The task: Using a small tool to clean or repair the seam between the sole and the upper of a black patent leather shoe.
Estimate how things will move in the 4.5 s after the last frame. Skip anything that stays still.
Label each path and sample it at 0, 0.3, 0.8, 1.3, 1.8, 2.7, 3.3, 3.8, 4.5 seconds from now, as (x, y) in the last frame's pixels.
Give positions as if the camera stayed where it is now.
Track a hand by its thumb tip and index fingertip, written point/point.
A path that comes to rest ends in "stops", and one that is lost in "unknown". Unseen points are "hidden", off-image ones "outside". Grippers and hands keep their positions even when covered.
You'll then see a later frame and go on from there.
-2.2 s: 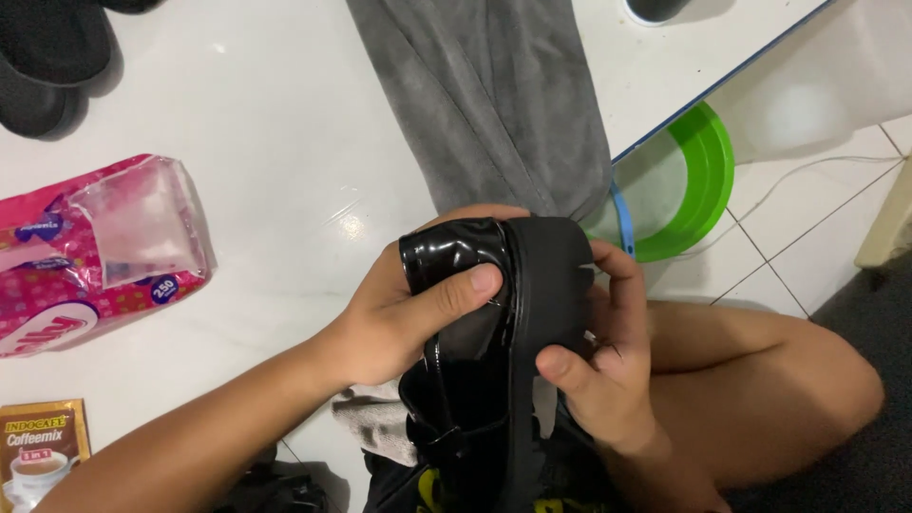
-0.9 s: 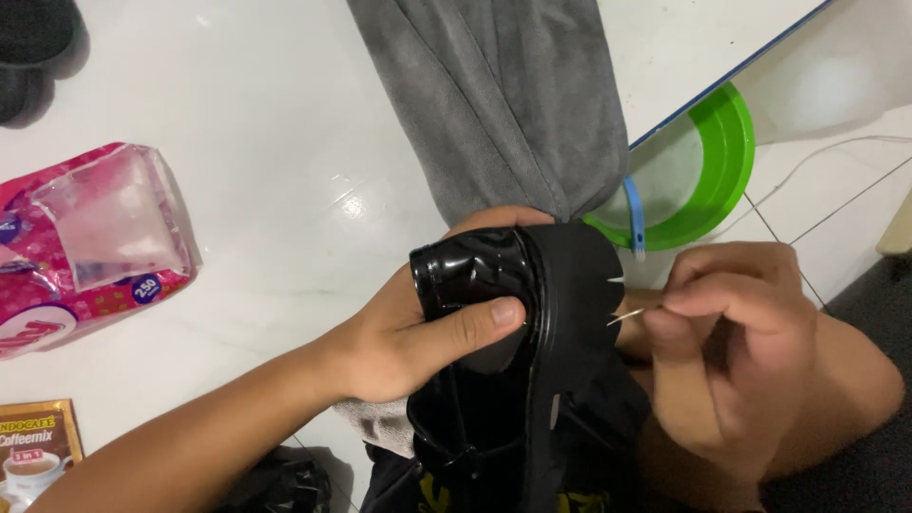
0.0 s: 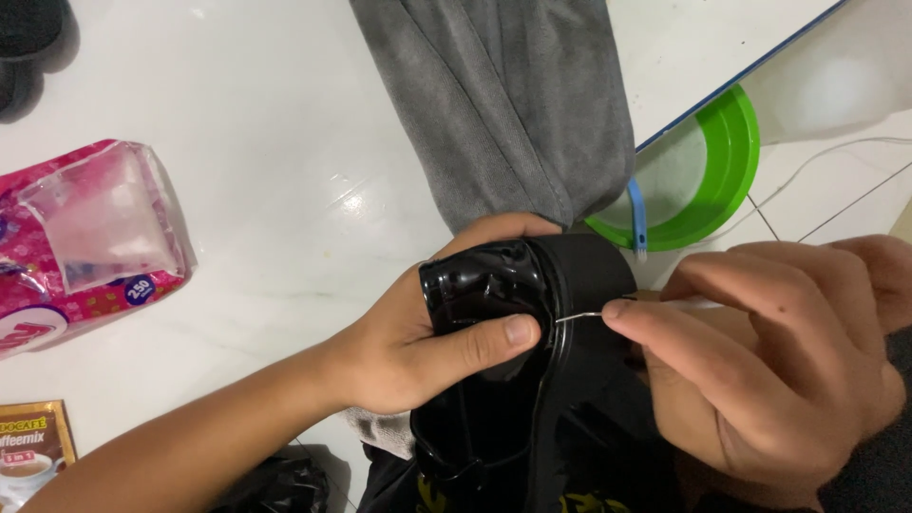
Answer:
right hand: (627, 274)/(614, 313) (624, 280)/(611, 310) (627, 288)/(614, 319) (625, 283)/(613, 316) (629, 305)/(616, 331) (627, 304)/(616, 322) (628, 297)/(606, 328) (625, 293)/(606, 323) (626, 276)/(598, 321)

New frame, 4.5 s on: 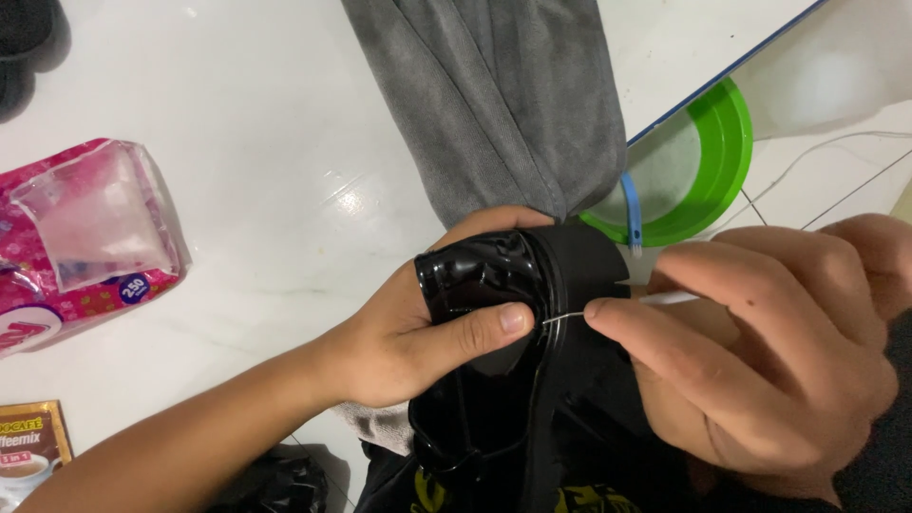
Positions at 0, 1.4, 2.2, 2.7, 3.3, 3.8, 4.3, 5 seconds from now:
metal dental pick: (664, 298) (671, 330) (669, 330) (664, 332) (666, 326) (667, 328) stops
right hand: (622, 270)/(594, 316) (637, 314)/(613, 343) (640, 329)/(612, 345) (629, 329)/(607, 346) (625, 318)/(608, 337) (623, 317)/(608, 342) (626, 324)/(610, 345) (632, 335)/(610, 345)

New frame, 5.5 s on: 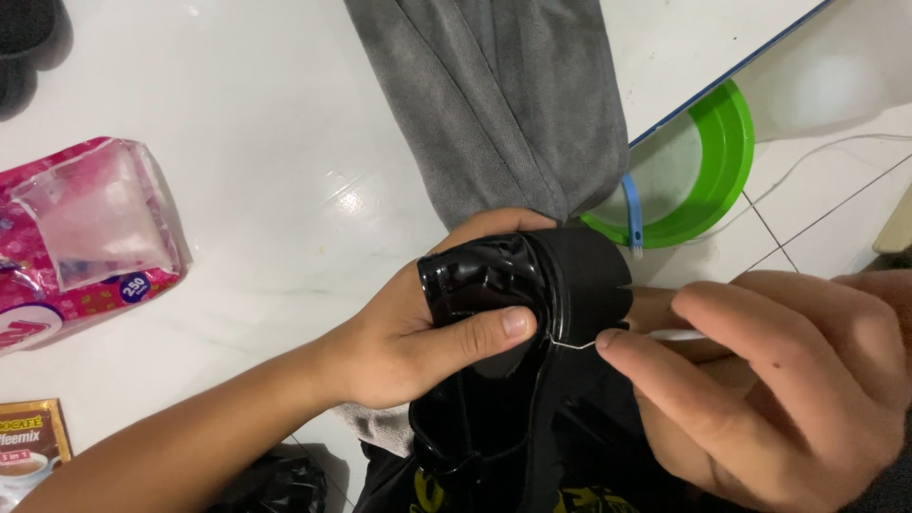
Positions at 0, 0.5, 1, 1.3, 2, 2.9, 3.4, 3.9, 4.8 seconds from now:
metal dental pick: (674, 335) (671, 335) (669, 329) (670, 321) (670, 322) (671, 319) stops
right hand: (637, 328)/(616, 345) (634, 332)/(615, 345) (619, 312)/(610, 337) (618, 307)/(610, 327) (611, 299)/(603, 327) (623, 303)/(606, 326) (611, 283)/(600, 323) (616, 289)/(604, 321) (619, 294)/(605, 321)

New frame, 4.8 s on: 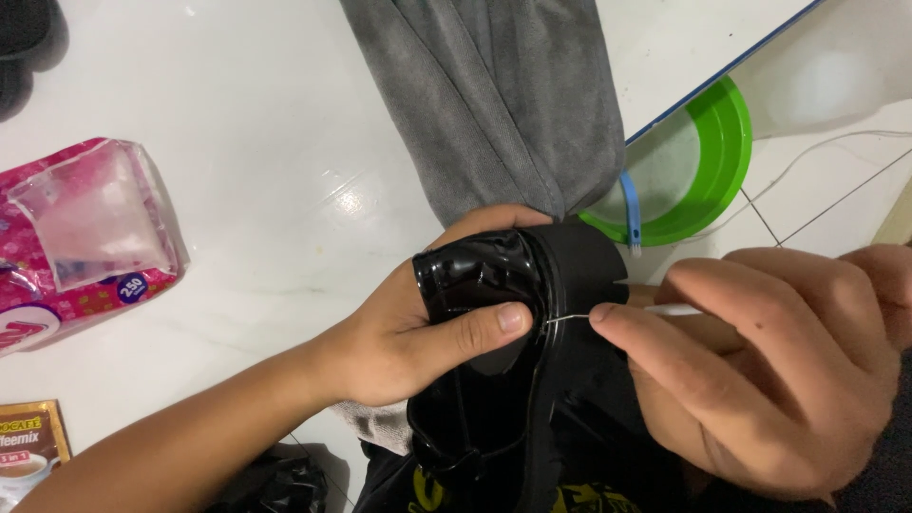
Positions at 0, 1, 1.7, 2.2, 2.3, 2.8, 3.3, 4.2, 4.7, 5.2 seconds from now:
metal dental pick: (668, 309) (663, 313) (664, 313) (664, 308) (670, 308) (663, 314) (664, 312) (665, 311) (680, 320) (666, 334)
right hand: (617, 290)/(603, 317) (611, 297)/(601, 322) (608, 288)/(600, 319) (606, 286)/(600, 316) (613, 287)/(602, 315) (599, 292)/(598, 322) (601, 289)/(599, 322) (603, 283)/(601, 317) (633, 287)/(620, 327) (615, 301)/(601, 337)

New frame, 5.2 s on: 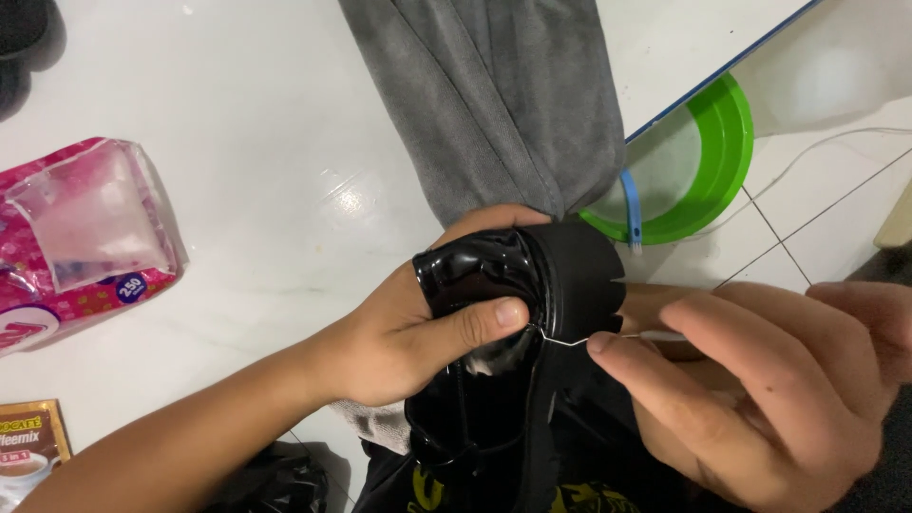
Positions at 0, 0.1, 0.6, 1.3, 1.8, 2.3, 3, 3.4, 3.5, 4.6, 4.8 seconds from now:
metal dental pick: (665, 336) (664, 336) (666, 340) (669, 349) (667, 354) (670, 354) (669, 354) (670, 352) (673, 350) (672, 350) (681, 349)
right hand: (614, 303)/(599, 339) (612, 299)/(598, 340) (612, 319)/(604, 344) (634, 345)/(604, 354) (640, 353)/(602, 360) (642, 362)/(605, 361) (642, 353)/(606, 358) (643, 363)/(606, 360) (633, 352)/(610, 350) (635, 342)/(605, 355) (643, 351)/(613, 351)

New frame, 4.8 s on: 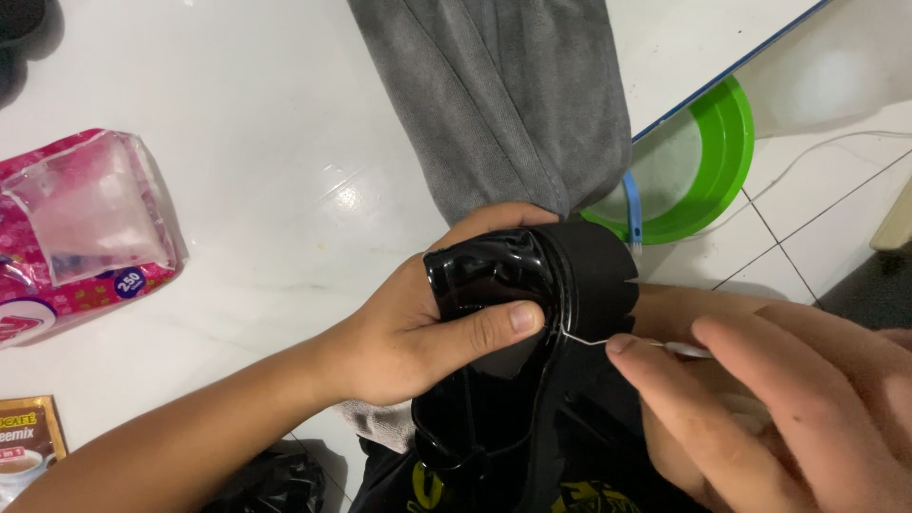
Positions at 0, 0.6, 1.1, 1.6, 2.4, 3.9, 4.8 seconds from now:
black patent leather shoe: (517, 352) (518, 352) (517, 352) (515, 352) (512, 356) (531, 345) (497, 289)
metal dental pick: (688, 349) (676, 354) (685, 348) (696, 329) (725, 307) (647, 338) (656, 356)
left hand: (531, 315)/(557, 226) (532, 316)/(557, 225) (530, 313)/(558, 224) (531, 313)/(557, 223) (530, 323)/(556, 229) (536, 427)/(548, 223) (518, 329)/(529, 287)
right hand: (649, 351)/(619, 351) (637, 355)/(621, 356) (643, 340)/(622, 341) (667, 297)/(637, 328) (663, 301)/(650, 308) (594, 353)/(595, 352) (605, 346)/(622, 347)

